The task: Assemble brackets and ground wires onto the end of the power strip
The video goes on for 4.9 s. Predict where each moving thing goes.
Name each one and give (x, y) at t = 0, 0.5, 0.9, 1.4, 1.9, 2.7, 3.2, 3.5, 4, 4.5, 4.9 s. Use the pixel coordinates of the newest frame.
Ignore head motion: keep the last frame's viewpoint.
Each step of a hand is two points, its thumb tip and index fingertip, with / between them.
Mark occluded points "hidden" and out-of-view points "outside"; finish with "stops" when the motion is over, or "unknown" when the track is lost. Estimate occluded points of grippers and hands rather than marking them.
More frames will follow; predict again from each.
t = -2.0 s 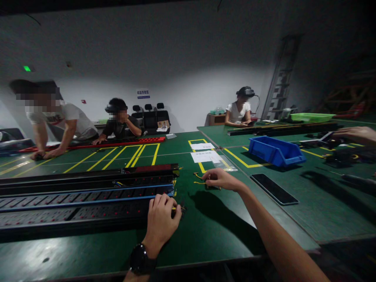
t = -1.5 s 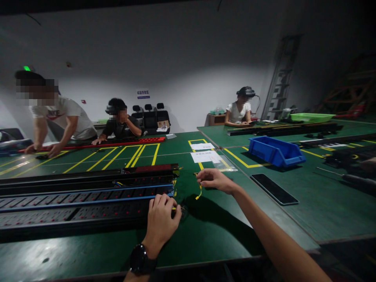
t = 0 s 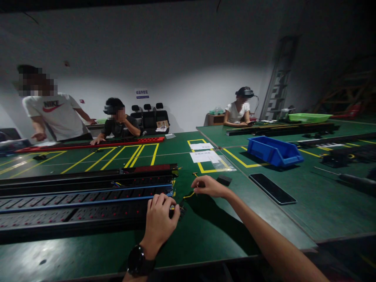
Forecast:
short yellow-green ground wire: (190, 195) (184, 185) (183, 183) (183, 188) (183, 186) (174, 193) stops
left hand: (175, 205)/(175, 208) (180, 187)/(183, 185) (186, 185)/(187, 185) (185, 185)/(184, 187) (183, 184)/(183, 185) (169, 190)/(174, 189) (170, 190)/(174, 190) (173, 189)/(172, 191) (174, 186)/(172, 188) (175, 190)/(174, 192) (176, 189)/(174, 189)
right hand: (194, 191)/(193, 190) (186, 184)/(188, 180) (184, 183)/(185, 178) (183, 183)/(184, 179) (184, 182)/(187, 177) (188, 179)/(189, 182) unknown

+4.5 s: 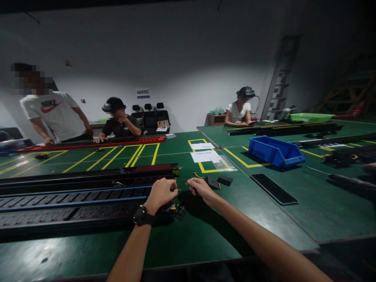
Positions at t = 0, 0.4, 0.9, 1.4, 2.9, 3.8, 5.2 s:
black metal bracket: (225, 180) (225, 180) (225, 180) (222, 180) (182, 197) stops
left hand: (176, 190)/(175, 191) (177, 189)/(175, 188) (176, 187)/(173, 192) (176, 187)/(173, 192) (177, 183)/(174, 191) (172, 175)/(170, 190) (172, 174)/(169, 185)
right hand: (187, 181)/(187, 186) (184, 188)/(187, 195) (224, 165)/(227, 167) (227, 174)/(231, 176) (184, 191)/(176, 184) (211, 170)/(210, 165) (214, 168)/(213, 169)

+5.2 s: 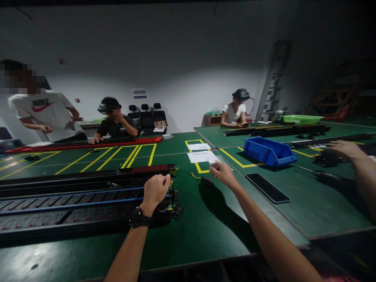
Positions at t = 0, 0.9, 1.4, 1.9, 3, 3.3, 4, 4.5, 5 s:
left hand: (169, 175)/(165, 186) (181, 188)/(181, 186) (169, 177)/(168, 180) (165, 177)/(166, 177) (167, 178)/(168, 179) stops
right hand: (210, 168)/(209, 169) (182, 187)/(183, 187) (183, 180)/(185, 184) (177, 180)/(174, 177) (177, 186)/(172, 179) stops

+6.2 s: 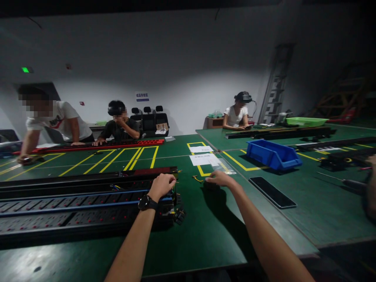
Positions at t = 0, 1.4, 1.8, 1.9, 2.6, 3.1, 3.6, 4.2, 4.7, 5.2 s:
black metal bracket: (210, 185) (178, 185) stops
right hand: (207, 180)/(209, 181) (179, 182)/(179, 172) (181, 179)/(178, 175) (180, 181)/(177, 178) (181, 180)/(180, 184) stops

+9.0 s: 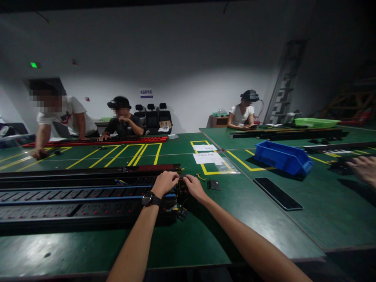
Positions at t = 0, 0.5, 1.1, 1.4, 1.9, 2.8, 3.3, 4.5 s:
right hand: (184, 178)/(183, 182) (183, 178)/(182, 182) (181, 178)/(181, 184) (182, 178)/(180, 184) (181, 179)/(181, 186) (180, 179)/(178, 184) (183, 184)/(177, 179) (188, 172)/(186, 169)

